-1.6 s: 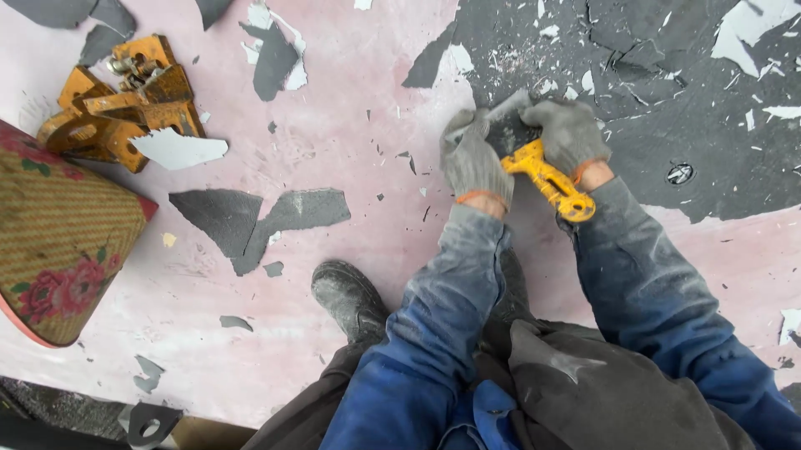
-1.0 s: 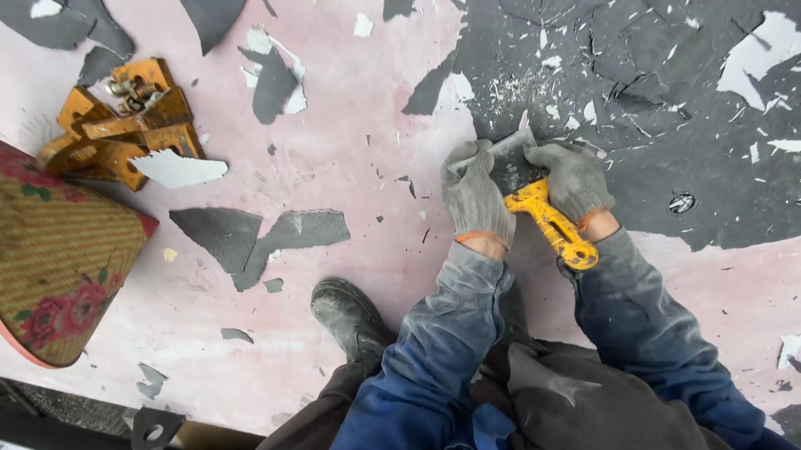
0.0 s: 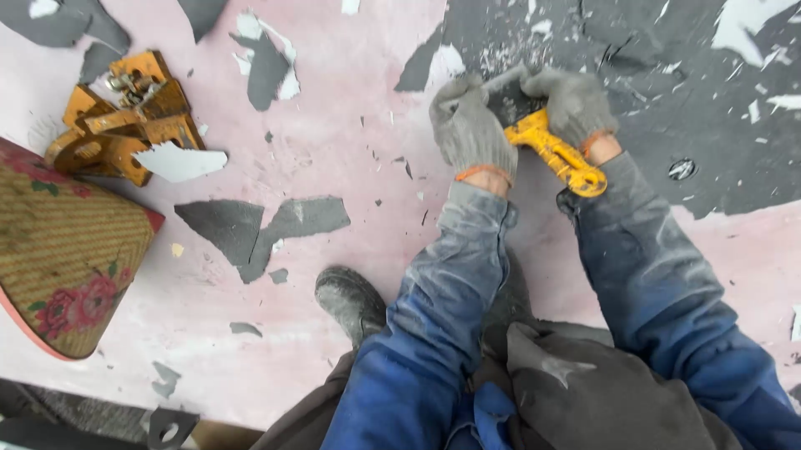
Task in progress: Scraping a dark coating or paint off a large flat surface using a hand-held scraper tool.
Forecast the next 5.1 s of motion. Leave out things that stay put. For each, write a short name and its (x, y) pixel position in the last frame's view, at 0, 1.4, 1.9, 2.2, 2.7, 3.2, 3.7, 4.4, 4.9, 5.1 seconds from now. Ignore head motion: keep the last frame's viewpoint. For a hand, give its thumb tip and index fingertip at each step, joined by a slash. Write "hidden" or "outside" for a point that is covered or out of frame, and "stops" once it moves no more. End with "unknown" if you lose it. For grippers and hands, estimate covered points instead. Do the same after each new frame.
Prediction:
yellow-handled scraper: (528, 127) (513, 157) (503, 189) (499, 188) (493, 172) (490, 161) (495, 159) (512, 221) (516, 237) (510, 238)
left hand: (482, 87)/(465, 77) (472, 118)/(455, 109) (464, 156)/(470, 151) (462, 158)/(465, 147) (464, 152)/(461, 133) (458, 165)/(447, 139) (448, 120)/(438, 110) (460, 191)/(458, 189) (489, 208)/(492, 194) (492, 189)/(500, 190)
right hand: (531, 102)/(525, 91) (530, 104)/(523, 95) (514, 139)/(509, 140) (516, 151)/(511, 146) (506, 129)/(500, 131) (504, 133)/(497, 128) (510, 112)/(500, 109) (530, 186)/(519, 168) (534, 212)/(525, 195) (532, 186)/(520, 185)

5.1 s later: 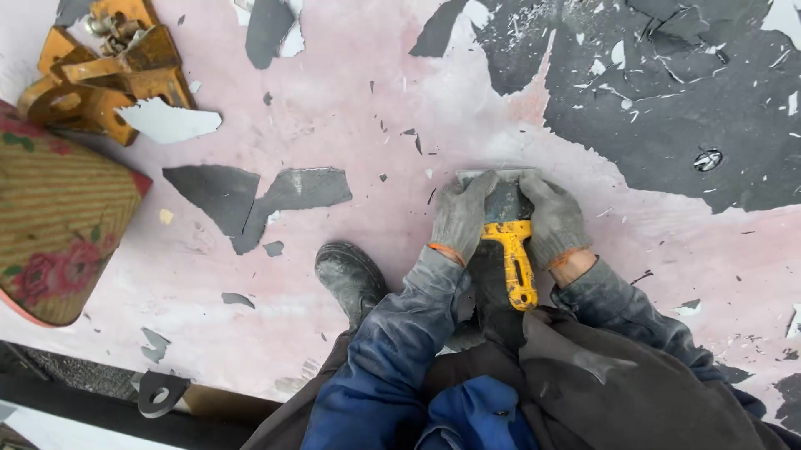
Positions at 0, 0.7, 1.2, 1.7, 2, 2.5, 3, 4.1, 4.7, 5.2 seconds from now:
yellow-handled scraper: (507, 230) (514, 207) (514, 198) (512, 197) (519, 196) (525, 187) (520, 173) (520, 171) (526, 184) (522, 182)
left hand: (490, 177)/(499, 180) (487, 143)/(496, 133) (480, 149)/(488, 142) (480, 168)/(487, 149) (487, 163)/(489, 143) (489, 139)/(487, 119) (480, 130)/(487, 124) (486, 119)/(497, 112) (493, 135)/(499, 136) (484, 159)/(488, 146)
right hand: (531, 177)/(519, 176) (529, 144)/(517, 142) (527, 147)/(515, 144) (529, 168)/(521, 155) (537, 155)/(526, 146) (538, 129)/(533, 123) (529, 145)/(516, 141) (539, 116)/(529, 108) (539, 149)/(532, 147) (530, 173)/(523, 164)

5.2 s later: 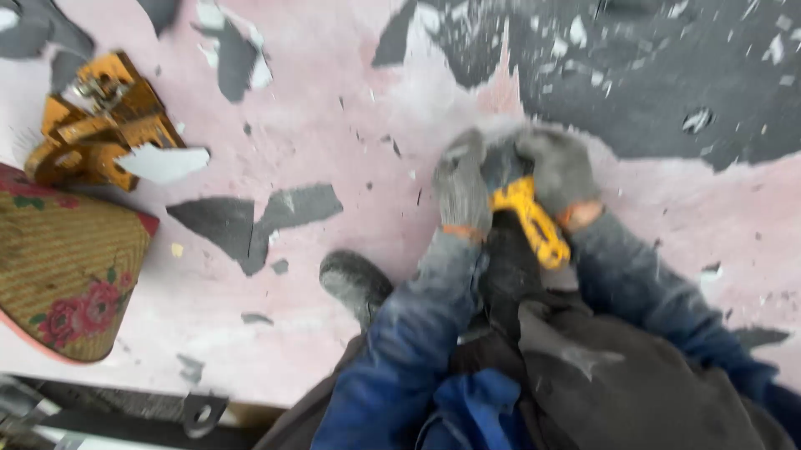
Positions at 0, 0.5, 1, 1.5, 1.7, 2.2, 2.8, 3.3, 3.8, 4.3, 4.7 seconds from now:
yellow-handled scraper: (514, 194) (521, 208) (520, 185) (519, 170) (522, 219) (518, 206) (500, 180) (510, 222) (539, 190) (587, 188) (579, 185)
triangular gray coating flake: (218, 222) (218, 222) (218, 222) (218, 222) (218, 222) (218, 222) (218, 222) (218, 222) (218, 222) (208, 286) (262, 166)
long gray coating flake: (289, 209) (289, 209) (289, 209) (289, 209) (289, 209) (289, 209) (289, 209) (289, 209) (289, 209) (290, 274) (356, 211)
left hand: (473, 175)/(476, 162) (481, 160)/(478, 142) (473, 173)/(477, 163) (475, 161)/(473, 142) (474, 168)/(479, 155) (472, 161)/(472, 145) (453, 155)/(457, 144) (445, 181)/(462, 188) (400, 208)/(416, 199) (235, 280)/(225, 298) (282, 191)/(250, 199)
right hand: (521, 184)/(513, 176) (533, 150)/(526, 149) (526, 144)/(518, 139) (528, 174)/(520, 169) (529, 161)/(522, 159) (523, 144)/(513, 147) (505, 149)/(496, 142) (531, 190)/(515, 188) (552, 212)/(542, 200) (597, 197)/(574, 192) (599, 191)/(582, 200)

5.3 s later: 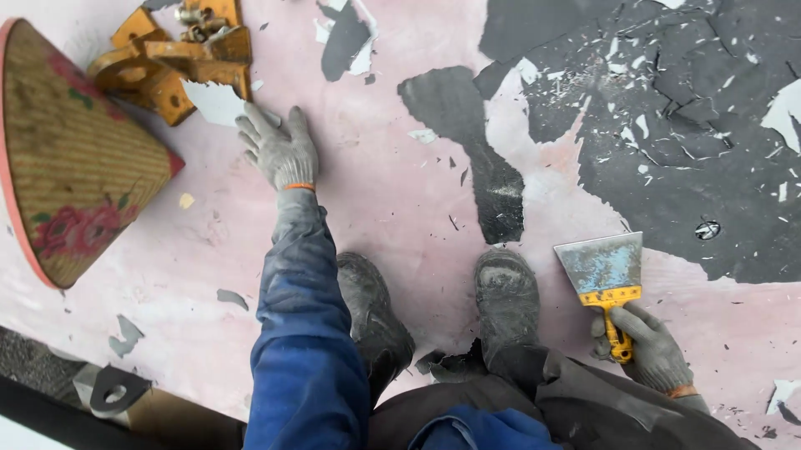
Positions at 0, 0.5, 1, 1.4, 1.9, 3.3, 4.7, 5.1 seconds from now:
yellow-handled scraper: (609, 295) (609, 278) (628, 283) (638, 302) (620, 308) (614, 317) (605, 314) (616, 300)
left hand: (306, 113)/(256, 104) (448, 156)/(414, 123) (437, 160)/(402, 128) (454, 169)/(432, 138) (608, 295)/(610, 278) (627, 263)/(609, 275) (606, 260)/(611, 247) (609, 256)/(610, 250)
right hand: (621, 309)/(604, 308) (613, 296)/(595, 292) (628, 301)/(611, 298) (632, 324)/(658, 296) (604, 330)/(645, 305) (610, 334)/(651, 310) (619, 328)/(647, 297) (612, 332)/(638, 299)

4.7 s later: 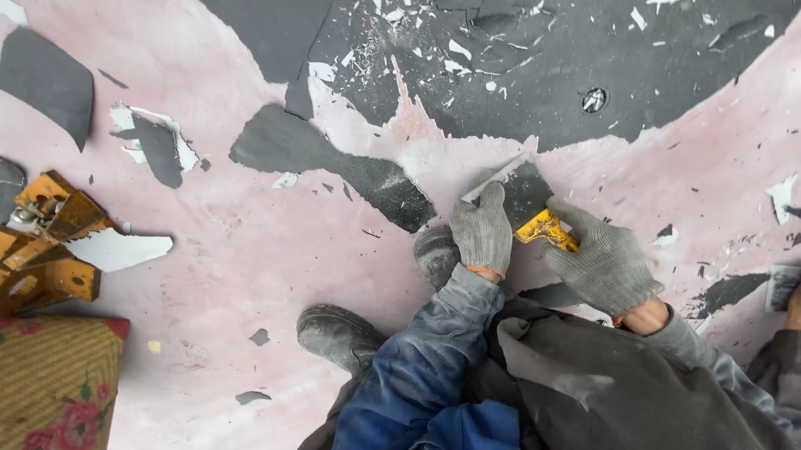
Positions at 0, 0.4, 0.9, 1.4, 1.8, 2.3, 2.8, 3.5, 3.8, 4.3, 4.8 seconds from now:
yellow-handled scraper: (533, 224) (530, 205) (526, 188) (508, 208) (510, 213) (510, 198) (508, 204) (491, 184) (455, 164) (468, 146) (467, 147)
left hand: (498, 175)/(497, 158) (492, 174)/(495, 164) (489, 146)/(488, 133) (468, 165)/(470, 152) (471, 163)/(475, 149) (467, 160)/(470, 148) (469, 159)/(472, 155) (449, 148)/(450, 143) (407, 150)/(414, 143) (368, 165)/(343, 146) (354, 157)/(386, 176)
right hand: (552, 228)/(560, 178) (547, 237)/(552, 188) (536, 226)/(547, 181) (607, 148)/(603, 130) (638, 104)/(624, 101) (640, 101)/(624, 98) (622, 108)/(607, 102) (544, 163)/(539, 152) (537, 165)/(530, 150) (518, 155)/(504, 119) (462, 183)/(417, 164)

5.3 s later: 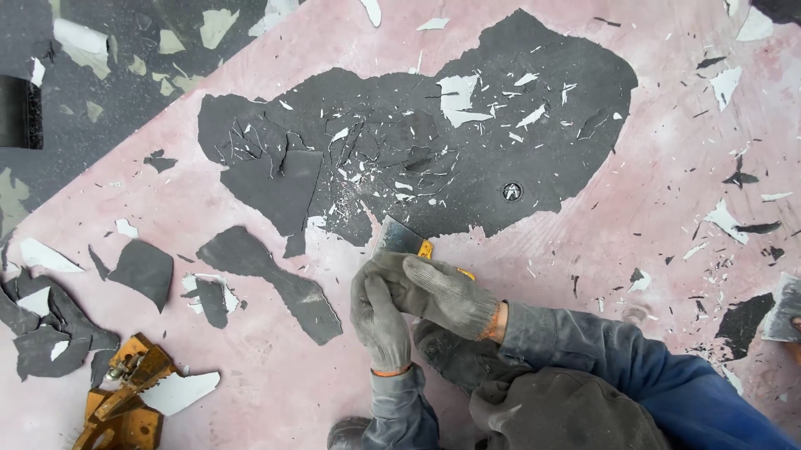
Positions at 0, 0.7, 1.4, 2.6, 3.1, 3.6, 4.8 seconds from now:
yellow-handled scraper: (422, 249) (422, 249) (423, 247) (424, 257) (426, 268) stops
left hand: (359, 279)/(376, 266) (354, 275)/(370, 266) (349, 269)/(348, 267) (352, 267)/(369, 267) (340, 272)/(359, 270) (321, 283)/(330, 271) (329, 289)/(337, 278)
right hand: (415, 259)/(379, 261) (411, 276)/(379, 276) (436, 288)/(432, 254) (445, 278)/(435, 229) (486, 214)/(497, 179) (546, 180)/(539, 158) (442, 100)/(425, 96)

